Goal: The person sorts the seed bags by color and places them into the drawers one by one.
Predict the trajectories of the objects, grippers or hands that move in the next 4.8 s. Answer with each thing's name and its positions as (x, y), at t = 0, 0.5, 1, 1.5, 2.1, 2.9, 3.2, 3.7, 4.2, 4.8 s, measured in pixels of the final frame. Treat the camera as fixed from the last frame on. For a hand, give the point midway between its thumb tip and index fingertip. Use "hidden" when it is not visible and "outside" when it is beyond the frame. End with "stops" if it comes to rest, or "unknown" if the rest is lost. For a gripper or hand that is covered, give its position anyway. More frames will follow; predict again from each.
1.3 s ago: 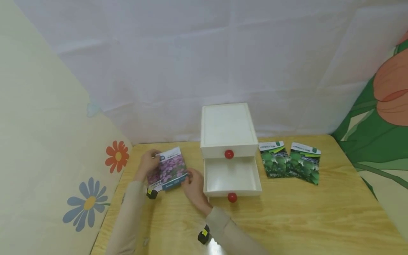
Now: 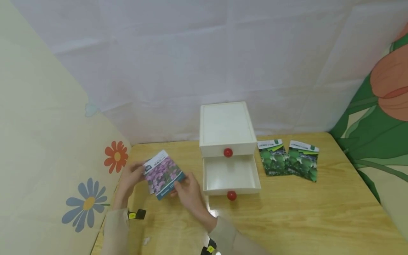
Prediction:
purple flower seed packet: (163, 175) (164, 177) (165, 180) (177, 180) (194, 177) (211, 181) (217, 181) (227, 178) (231, 174) (232, 171)
left hand: (145, 166) (146, 164) (149, 167) (156, 175) (171, 176) (187, 183) (194, 183) (204, 182) (209, 178) (210, 178)
right hand: (177, 183) (179, 185) (183, 185) (202, 178) (219, 177) (237, 180) (243, 179) (254, 179) (259, 179) (259, 175)

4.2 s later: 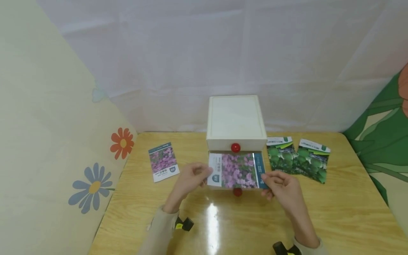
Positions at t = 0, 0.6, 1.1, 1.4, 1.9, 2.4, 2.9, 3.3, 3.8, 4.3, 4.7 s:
purple flower seed packet: (237, 171) (238, 167) (237, 166) (238, 167) (237, 163) (236, 160) stops
left hand: (214, 173) (215, 173) (214, 173) (215, 175) (215, 171) (215, 167) (214, 164) (214, 163) (214, 164) (212, 161) (203, 159)
right hand: (265, 177) (266, 173) (266, 171) (266, 171) (265, 167) (264, 166) (263, 163) (262, 162) (262, 161) (258, 165) (237, 175)

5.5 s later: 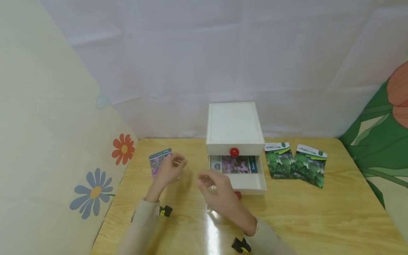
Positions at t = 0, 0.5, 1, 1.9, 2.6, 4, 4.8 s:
purple flower seed packet: (158, 163) (158, 163) (165, 168) (165, 167) (165, 167) (164, 170) (162, 171)
left hand: (187, 161) (177, 159) (166, 158) (159, 157) (157, 160) (150, 161) (145, 165)
right hand: (199, 182) (183, 180) (177, 180) (176, 176) (173, 176) (175, 178) (176, 176)

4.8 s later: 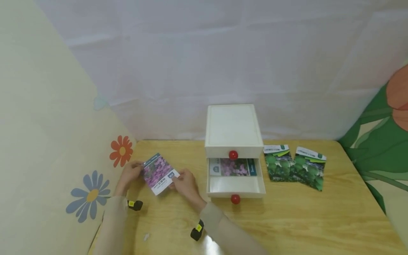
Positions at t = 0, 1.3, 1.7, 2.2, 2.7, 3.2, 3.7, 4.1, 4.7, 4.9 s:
purple flower seed packet: (159, 174) (154, 178) (155, 179) (159, 179) (166, 179) (174, 179) (188, 181) (201, 183) (218, 181) (222, 179)
left hand: (143, 167) (137, 167) (138, 167) (140, 168) (147, 171) (154, 174) (166, 177) (178, 181) (193, 182) (197, 181)
right hand: (175, 178) (168, 183) (171, 183) (178, 184) (188, 182) (198, 180) (216, 182) (229, 184) (247, 178) (251, 178)

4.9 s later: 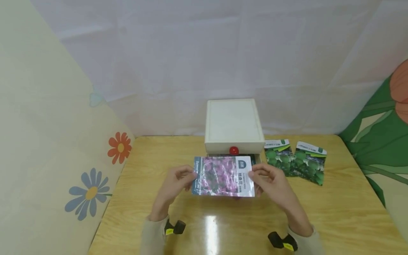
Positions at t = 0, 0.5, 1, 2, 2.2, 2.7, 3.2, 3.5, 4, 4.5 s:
purple flower seed packet: (223, 176) (233, 173) (237, 173) (236, 170) (236, 169) (236, 168) (236, 167) (235, 168) stops
left hand: (198, 178) (206, 176) (211, 179) (213, 178) (214, 178) (213, 178) (214, 179) (213, 178) (213, 180) (209, 169)
right hand: (252, 175) (262, 176) (267, 177) (265, 174) (265, 173) (265, 175) (265, 177) (265, 177) (263, 177) (259, 176)

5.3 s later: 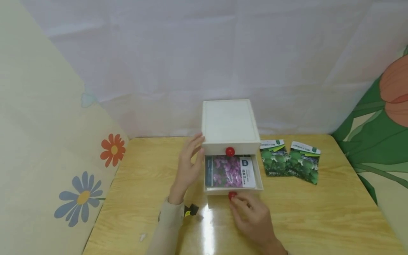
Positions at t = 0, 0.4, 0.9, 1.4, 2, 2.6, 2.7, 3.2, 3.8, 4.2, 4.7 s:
white drawer with red knob: (233, 178) (232, 178) (231, 177) (231, 177) (231, 175) (230, 171) (230, 171) (230, 168) (230, 166) stops
right hand: (234, 204) (232, 201) (232, 201) (231, 199) (231, 197) (230, 192) (229, 190) (229, 187) (229, 184) (229, 181) (228, 178)

